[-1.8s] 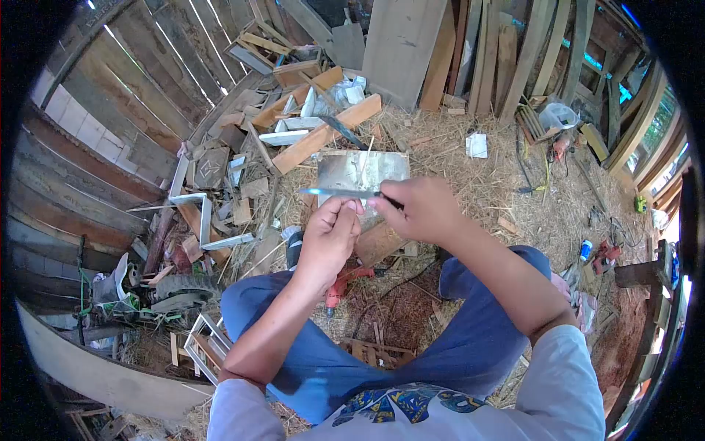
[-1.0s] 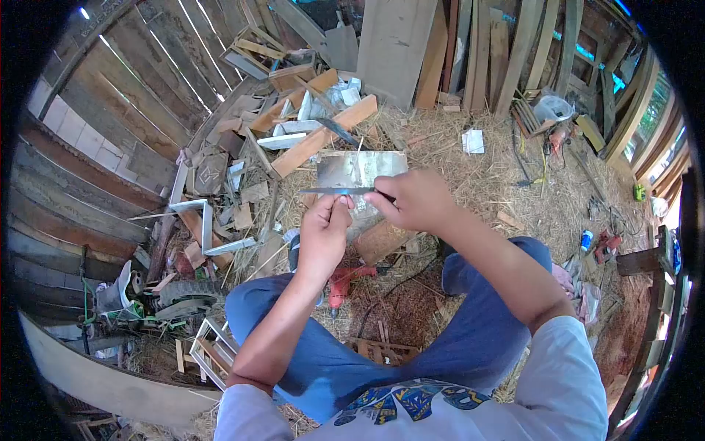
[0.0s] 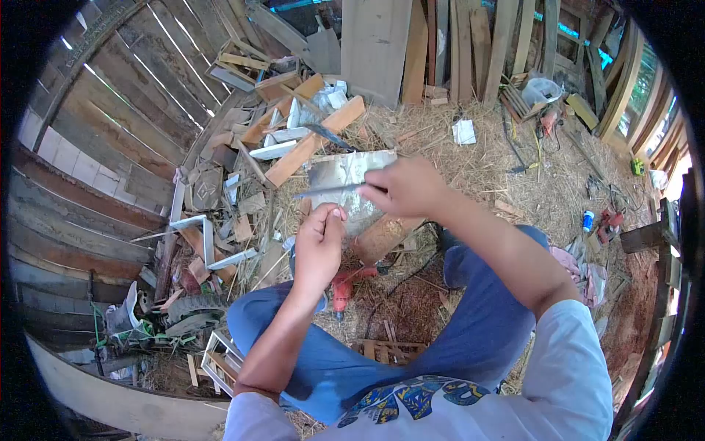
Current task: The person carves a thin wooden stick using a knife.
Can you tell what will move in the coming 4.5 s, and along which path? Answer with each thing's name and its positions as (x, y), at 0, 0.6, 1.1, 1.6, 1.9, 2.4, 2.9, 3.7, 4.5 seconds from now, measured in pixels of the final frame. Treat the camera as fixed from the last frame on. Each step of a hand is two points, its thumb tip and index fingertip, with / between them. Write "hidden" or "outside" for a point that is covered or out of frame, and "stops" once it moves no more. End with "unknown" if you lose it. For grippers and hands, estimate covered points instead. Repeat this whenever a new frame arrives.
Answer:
knife with black handle: (344, 187) (367, 129) (375, 114) (336, 189) (334, 195) (335, 194) (326, 200) (331, 185) (340, 170)
thin wooden stick: (347, 181) (364, 195) (367, 188) (341, 187) (337, 189) (336, 197) (334, 201) (329, 200) (334, 204)
left hand: (338, 210)/(345, 218) (357, 217)/(365, 223) (361, 217)/(368, 222) (340, 208)/(348, 212) (335, 207)/(343, 213) (338, 210)/(344, 220) (328, 208)/(336, 218) (329, 208)/(337, 216) (333, 210)/(342, 220)
right hand: (365, 193)/(383, 190) (368, 163)/(376, 168) (381, 142)/(385, 156) (358, 196)/(372, 198) (354, 204)/(366, 200) (357, 189)/(374, 189) (346, 201)/(366, 197) (355, 188)/(371, 191) (357, 184)/(375, 185)

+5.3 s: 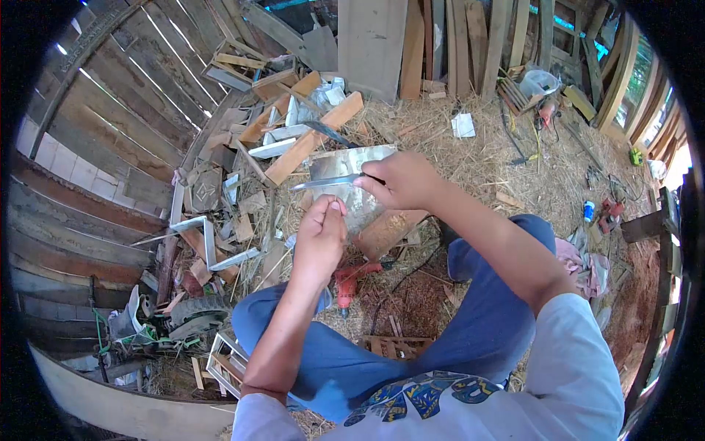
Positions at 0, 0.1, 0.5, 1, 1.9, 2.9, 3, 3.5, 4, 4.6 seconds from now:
knife with black handle: (339, 180) (333, 184) (353, 141) (333, 187) (349, 148) (351, 157) (352, 161) (344, 177) (341, 183) (369, 127)
thin wooden stick: (335, 198) (334, 196) (340, 201) (340, 207) (342, 219) (344, 234) (345, 235) (343, 227) (341, 220) (341, 217)
right hand: (359, 185)/(376, 183) (355, 191)/(372, 188) (369, 158)/(386, 162) (359, 192)/(376, 190) (369, 168)/(384, 173) (372, 168)/(393, 177) (372, 169)/(393, 179) (369, 183)/(387, 187) (366, 186)/(385, 188) (390, 137)/(402, 149)

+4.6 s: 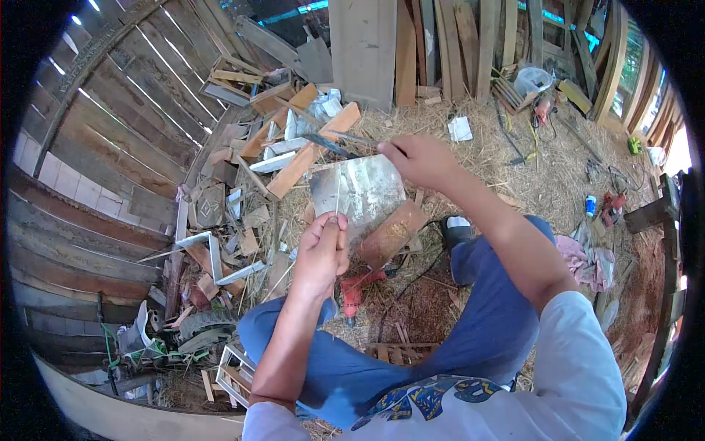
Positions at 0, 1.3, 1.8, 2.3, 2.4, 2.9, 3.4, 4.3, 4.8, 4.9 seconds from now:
knife with black handle: (361, 140) (373, 143) (340, 183) (337, 188) (334, 204) (344, 180) (342, 176) (339, 187) (340, 177) (336, 196)
thin wooden stick: (337, 229) (337, 236) (336, 251) (335, 258) (334, 260) (335, 264) (333, 256) (333, 245) stops
right hand: (382, 148)/(395, 159) (379, 156)/(395, 167) (359, 192)/(379, 194) (361, 192)/(383, 191) (358, 206)/(381, 204) (358, 189)/(381, 189) (362, 185)/(382, 189) (360, 194)/(384, 193) stops

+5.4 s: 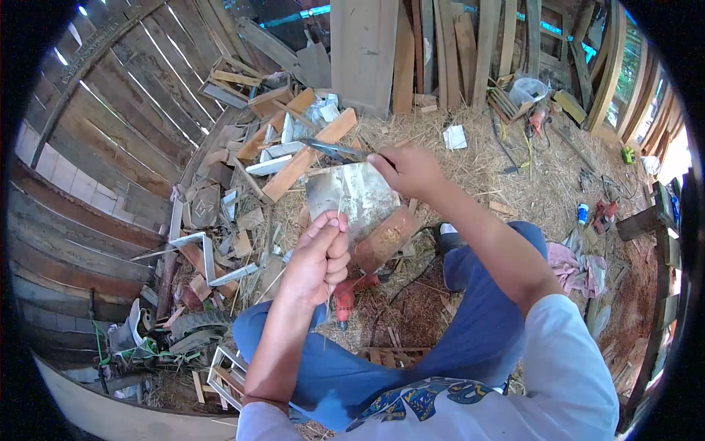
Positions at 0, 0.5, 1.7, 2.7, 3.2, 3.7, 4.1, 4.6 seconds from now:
knife with black handle: (348, 151) (343, 184) (377, 115) (405, 94) (352, 154) (345, 165) (354, 144) (348, 152)
thin wooden stick: (334, 243) (333, 241) (352, 200) (369, 181) (356, 151) (349, 159) stops
left hand: (337, 221)/(341, 226) (336, 220)/(341, 228) (353, 207)/(359, 212) (365, 197)/(371, 205) (349, 193)/(357, 201) (341, 197)/(348, 205) (342, 200)/(349, 209) (342, 202)/(351, 211)
right hand: (370, 162)/(386, 167) (360, 182)/(376, 187) (372, 151)/(370, 162) (410, 126)/(403, 141) (384, 169)/(386, 163) (374, 180)/(374, 178) (383, 163)/(384, 163) (372, 177)/(374, 174)

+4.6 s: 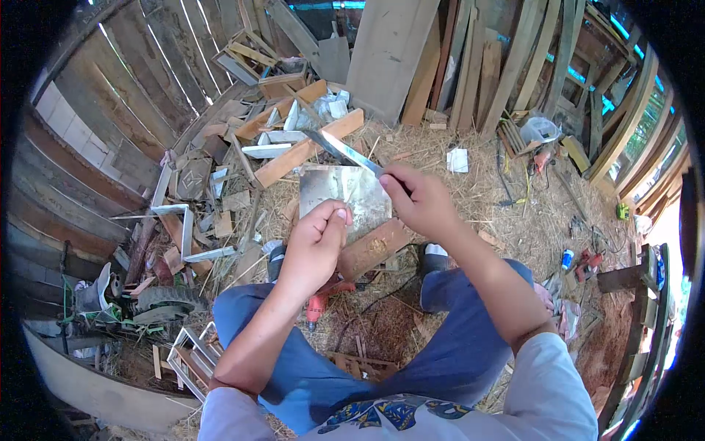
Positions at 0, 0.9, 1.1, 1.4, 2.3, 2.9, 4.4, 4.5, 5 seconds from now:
knife with black handle: (359, 159) (349, 182) (355, 172) (347, 183) (373, 188) (412, 134) (342, 181) (341, 195) (332, 207)
thin wooden stick: (360, 173) (352, 185) (352, 188) (345, 178) (287, 181) (269, 179) (354, 165) (352, 166) (358, 168)
left hand: (343, 212)/(351, 223) (341, 212)/(347, 227) (343, 216)/(348, 232) (334, 213)/(340, 227) (291, 187)/(300, 184) (258, 177)/(263, 178) (336, 215)/(343, 218) (334, 215)/(342, 218) (335, 215)/(344, 225)
right hand: (380, 191)/(382, 188) (371, 200)/(373, 199) (377, 189)/(382, 192) (375, 192)/(379, 196) (353, 216)/(367, 212) (402, 168)/(417, 169) (369, 197)/(370, 195) (365, 203)/(368, 199) (358, 212)/(367, 209)

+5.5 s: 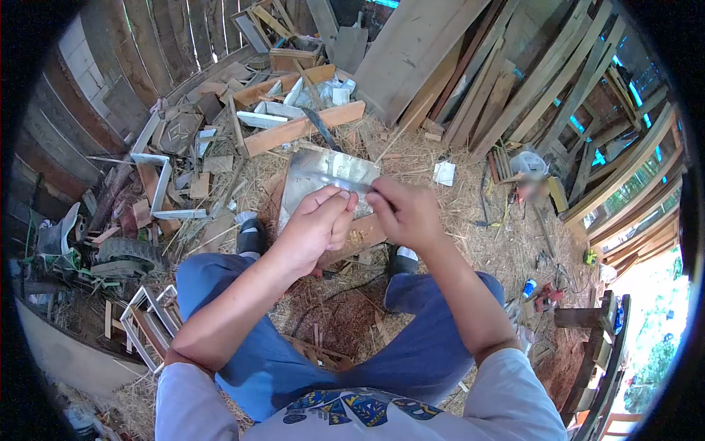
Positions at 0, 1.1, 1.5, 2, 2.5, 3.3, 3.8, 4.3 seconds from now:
knife with black handle: (348, 184) (356, 179) (360, 163) (372, 153) (407, 131) (371, 169) (393, 147) (350, 185)
thin wooden stick: (388, 147) (385, 146) (372, 150) (382, 153) (392, 154) (402, 144) (401, 148) (396, 141)
left hand: (348, 194)/(354, 206) (343, 199)/(346, 209) (339, 198)/(341, 205) (342, 202)/(343, 210) (341, 206)/(340, 216) (351, 203)/(353, 217) (347, 202)/(349, 217) (343, 203)/(349, 212)
right hand: (372, 196)/(377, 193) (375, 192)/(384, 193) (383, 182)/(391, 184) (391, 176)/(397, 176) (416, 153)/(422, 159) (395, 179)/(405, 184) (406, 166)/(413, 168) (372, 203)/(382, 202)

